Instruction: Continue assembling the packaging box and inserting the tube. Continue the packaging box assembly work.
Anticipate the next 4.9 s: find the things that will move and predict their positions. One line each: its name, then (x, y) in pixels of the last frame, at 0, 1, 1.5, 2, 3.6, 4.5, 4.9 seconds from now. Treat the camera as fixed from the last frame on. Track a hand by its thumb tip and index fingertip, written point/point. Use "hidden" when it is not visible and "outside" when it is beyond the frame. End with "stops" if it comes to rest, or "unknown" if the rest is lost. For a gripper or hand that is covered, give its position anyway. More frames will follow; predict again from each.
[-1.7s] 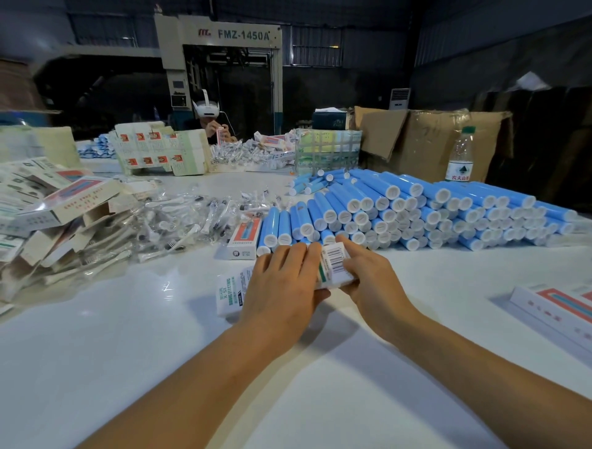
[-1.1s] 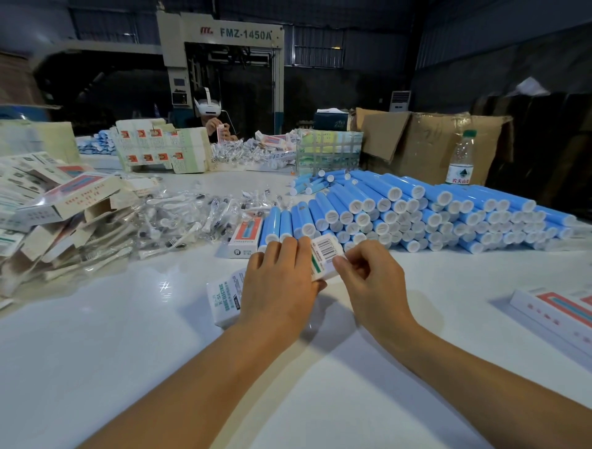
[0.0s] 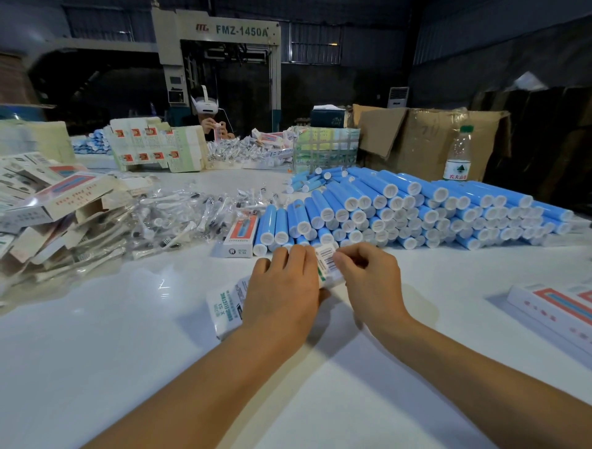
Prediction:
white printed toothbrush box: (276, 288) (351, 224) hidden hidden hidden outside outside
white printed toothbrush box: (57, 199) hidden hidden hidden (32, 189) (276, 213) (295, 262)
left hand: (314, 304)/(297, 262) (275, 217)/(288, 209) unknown
right hand: (336, 254)/(332, 257) (305, 259)/(313, 216) unknown

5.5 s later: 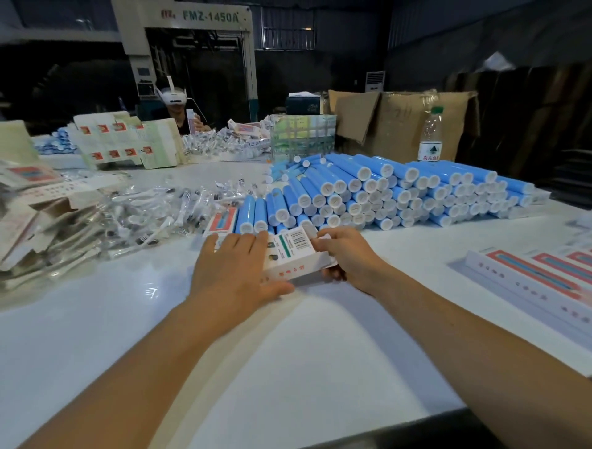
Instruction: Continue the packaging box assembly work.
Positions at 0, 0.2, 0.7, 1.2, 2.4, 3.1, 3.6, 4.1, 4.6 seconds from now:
white printed toothbrush box: (270, 259) (256, 267) (253, 270) (251, 267) (259, 265) hidden hidden hidden (259, 269)
blue toothbrush handle tube: hidden hidden (336, 157) (345, 127) hidden hidden hidden hidden hidden
left hand: (297, 278)/(266, 226) (287, 273)/(265, 229) (292, 266)/(269, 233) stops
right hand: (310, 244)/(305, 248) (310, 232)/(307, 249) (347, 163)/(353, 167) (340, 124)/(347, 121) (333, 229)/(321, 235) unknown

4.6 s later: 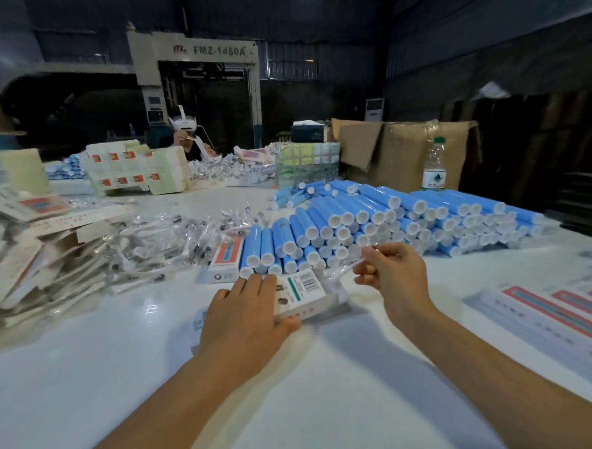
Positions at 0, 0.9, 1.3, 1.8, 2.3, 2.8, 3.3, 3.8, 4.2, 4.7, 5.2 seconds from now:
white printed toothbrush box: (266, 307) (259, 303) (262, 301) (252, 300) (262, 308) (261, 310) (269, 305) (267, 308) (267, 304) (274, 305) (272, 303)
brush head in clear wrapper: (342, 269) (320, 284) hidden hidden hidden hidden hidden hidden hidden hidden hidden
left hand: (301, 306)/(277, 262) (294, 300)/(269, 261) (298, 300)/(270, 257) (288, 294)/(260, 256) (298, 300)/(275, 256) (301, 301)/(277, 262) (309, 302)/(282, 260) (312, 307)/(278, 264) (300, 319)/(272, 276) (298, 334)/(274, 286) (300, 328)/(271, 284)
right hand: (363, 249)/(372, 250) (323, 268)/(311, 267) (332, 264)/(319, 268) (323, 285)/(319, 263) (315, 288)/(313, 269) (315, 289)/(306, 274) (315, 286)/(308, 284) (321, 267)/(300, 288) (329, 277)/(308, 281) (335, 284)/(314, 286) (329, 271)/(310, 263)

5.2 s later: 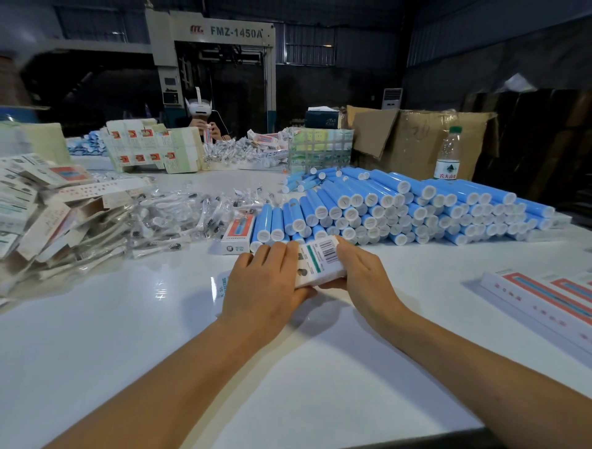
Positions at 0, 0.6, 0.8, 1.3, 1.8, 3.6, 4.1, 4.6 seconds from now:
white printed toothbrush box: (280, 273) (270, 273) (268, 273) (265, 279) (279, 261) (489, 280) stops
left hand: (306, 297)/(281, 255) (311, 274)/(286, 230) (309, 272)/(282, 230) (308, 276)/(284, 232) (313, 259)/(293, 237) (307, 302)/(317, 301) (312, 292)/(311, 297) unknown
right hand: (336, 245)/(319, 237) (331, 256)/(329, 264) (330, 253)/(330, 262) (329, 258)/(332, 272) (354, 241)/(334, 252) (473, 267)/(469, 252) (326, 268)/(335, 280) unknown

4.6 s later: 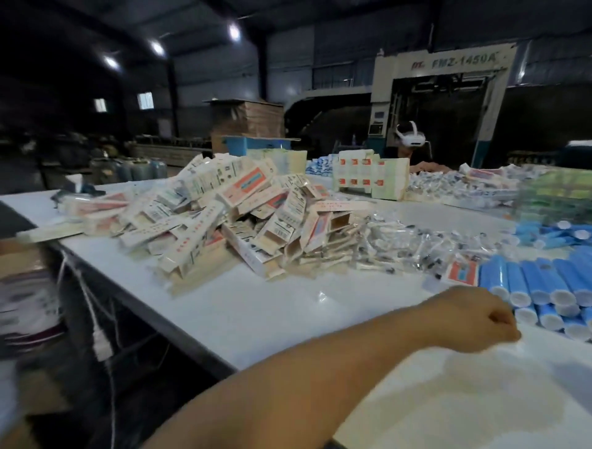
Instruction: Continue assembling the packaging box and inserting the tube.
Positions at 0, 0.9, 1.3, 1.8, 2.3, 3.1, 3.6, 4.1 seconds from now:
white printed toothbrush box: (283, 220) (361, 224) (427, 227) outside (560, 385) (532, 370) (527, 369) (525, 391)

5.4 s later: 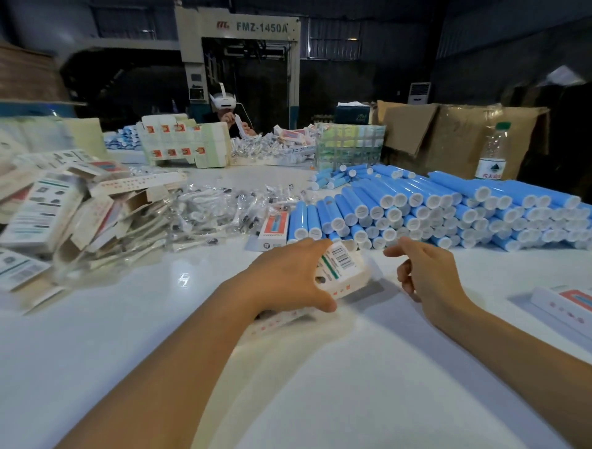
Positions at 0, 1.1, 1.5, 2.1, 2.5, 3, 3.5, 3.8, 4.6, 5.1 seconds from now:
white printed toothbrush box: (298, 292) (303, 286) (305, 284) (335, 286) (325, 283) (314, 273) (317, 282) (319, 279) (305, 281) (312, 277)
brush head in clear wrapper: hidden (175, 215) (386, 236) (396, 259) hidden hidden hidden hidden hidden hidden
right hand: (402, 235)/(385, 253) (191, 214)/(194, 220) (404, 242)/(387, 226) (383, 261)/(399, 250) (385, 261)/(383, 262) (390, 263)/(382, 265) (380, 276)/(367, 259) (380, 267)/(375, 275) (362, 253)/(355, 265) (371, 249)/(348, 254)

